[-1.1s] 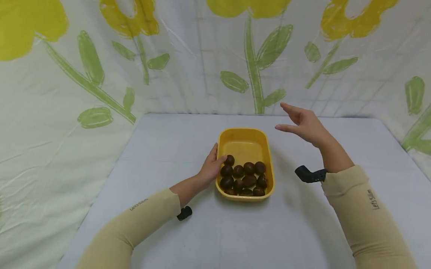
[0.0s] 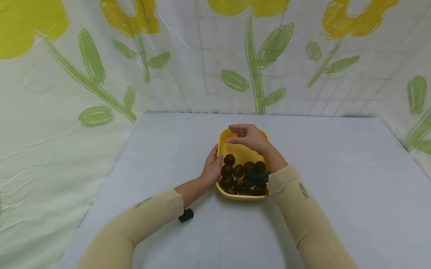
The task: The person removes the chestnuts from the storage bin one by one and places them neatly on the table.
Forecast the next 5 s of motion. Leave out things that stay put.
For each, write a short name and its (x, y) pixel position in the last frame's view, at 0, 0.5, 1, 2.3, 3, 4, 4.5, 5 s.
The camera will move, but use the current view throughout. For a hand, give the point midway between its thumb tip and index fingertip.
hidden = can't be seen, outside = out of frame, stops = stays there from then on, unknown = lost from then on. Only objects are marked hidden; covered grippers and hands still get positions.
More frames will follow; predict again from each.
brown chestnut: (230, 159) (230, 159) (229, 157) (231, 144) (277, 128) (285, 145) stops
right hand: (225, 133) (220, 151) (222, 158) (226, 145) (272, 128) (281, 144) stops

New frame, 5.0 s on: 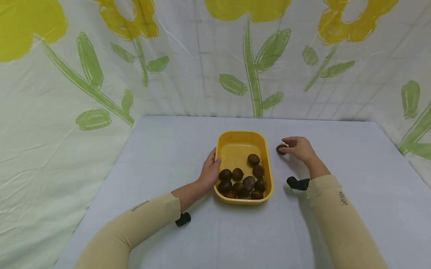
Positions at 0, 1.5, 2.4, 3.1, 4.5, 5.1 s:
brown chestnut: (253, 160) (253, 160) (250, 159) (248, 148) (287, 164) (287, 167)
right hand: (278, 145) (239, 141) (245, 163) (241, 148) (280, 163) (280, 167)

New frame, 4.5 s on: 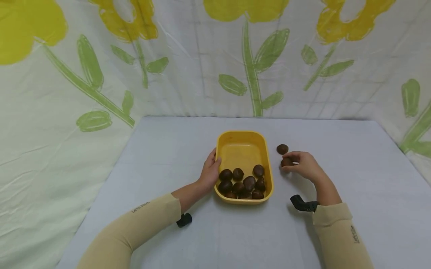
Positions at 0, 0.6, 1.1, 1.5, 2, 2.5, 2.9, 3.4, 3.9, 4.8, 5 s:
right hand: (280, 163) (280, 167) (280, 169) (281, 169) (281, 168) (282, 152) (270, 144) (242, 146) (224, 152) (218, 167) (219, 174)

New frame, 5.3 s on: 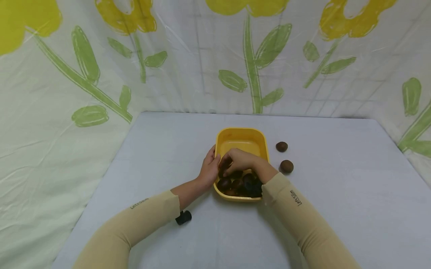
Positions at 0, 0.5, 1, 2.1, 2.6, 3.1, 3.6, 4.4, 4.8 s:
brown chestnut: (224, 172) (226, 167) (231, 154) (284, 166) (290, 178) (291, 191) stops
right hand: (219, 173) (220, 166) (226, 153) (280, 165) (286, 179) (287, 190) (288, 191) (298, 176) (293, 161)

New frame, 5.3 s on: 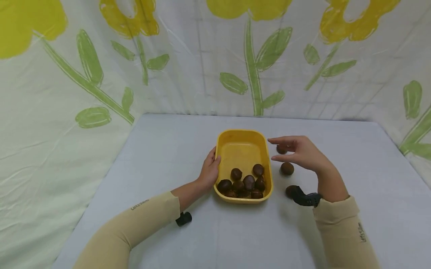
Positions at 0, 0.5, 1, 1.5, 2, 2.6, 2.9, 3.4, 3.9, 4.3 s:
brown chestnut: (236, 174) (236, 174) (236, 174) (236, 174) (236, 174) (236, 174) (237, 174) (235, 166) (257, 155) (281, 145)
right hand: (267, 150) (241, 149) (226, 154) (226, 165) (231, 175) (231, 177) (231, 177) (229, 168) (252, 156) (277, 144)

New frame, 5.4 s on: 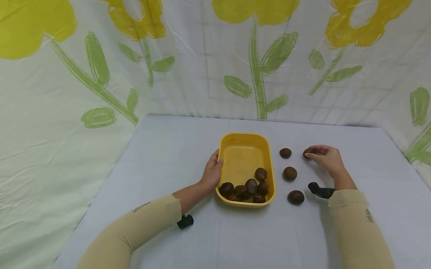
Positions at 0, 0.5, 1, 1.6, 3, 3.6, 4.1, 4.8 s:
right hand: (305, 151) (304, 151) (305, 150) (308, 144) (250, 142) (224, 158) (220, 164) (221, 184)

